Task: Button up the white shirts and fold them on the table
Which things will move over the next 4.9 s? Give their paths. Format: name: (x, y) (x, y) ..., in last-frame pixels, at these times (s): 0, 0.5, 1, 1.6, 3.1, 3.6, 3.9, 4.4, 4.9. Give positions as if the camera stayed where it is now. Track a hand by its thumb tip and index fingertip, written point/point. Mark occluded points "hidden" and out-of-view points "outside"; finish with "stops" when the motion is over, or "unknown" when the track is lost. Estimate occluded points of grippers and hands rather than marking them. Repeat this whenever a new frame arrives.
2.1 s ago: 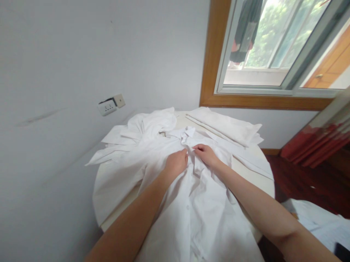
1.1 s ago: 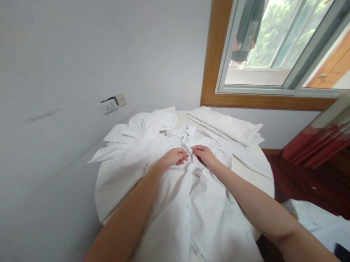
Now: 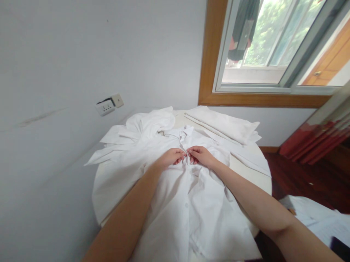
left hand: (187, 154)/(184, 158) (185, 155)/(185, 160) (186, 152)/(184, 159) (184, 154)/(184, 158) (181, 154)/(178, 146) (181, 153)/(177, 143) (180, 151)/(181, 147) (190, 168)/(188, 166) (191, 167)/(188, 166)
right hand: (189, 152)/(187, 154) (188, 155)/(186, 154) (189, 155)/(186, 154) (187, 150)/(188, 153) (190, 157)/(192, 148) (191, 156)/(191, 146) (196, 153)/(194, 148) (196, 168)/(193, 167) (202, 162)/(195, 161)

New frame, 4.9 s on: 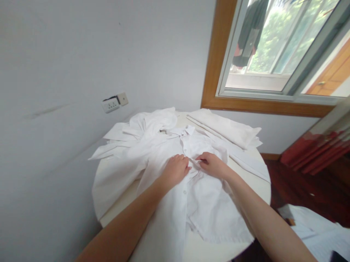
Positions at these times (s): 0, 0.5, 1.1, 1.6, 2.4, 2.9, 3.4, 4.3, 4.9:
left hand: (190, 167)/(187, 167) (191, 165)/(188, 170) (193, 167)/(189, 170) (192, 169)/(190, 170) (191, 170)/(189, 172) (192, 167)/(188, 172) (191, 167)/(187, 172) (184, 168)/(181, 168) (187, 177)/(184, 162)
right hand: (202, 164)/(195, 162) (197, 162)/(193, 162) (197, 165)/(190, 165) (197, 165)/(190, 165) (194, 166)/(190, 167) (191, 169)/(189, 168) (191, 166)/(192, 168) (196, 170)/(200, 174) (202, 158)/(198, 157)

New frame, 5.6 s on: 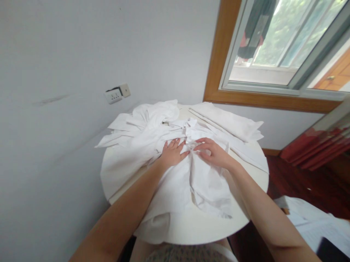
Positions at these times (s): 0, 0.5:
right hand: (200, 154)/(193, 151) (202, 158)/(201, 160)

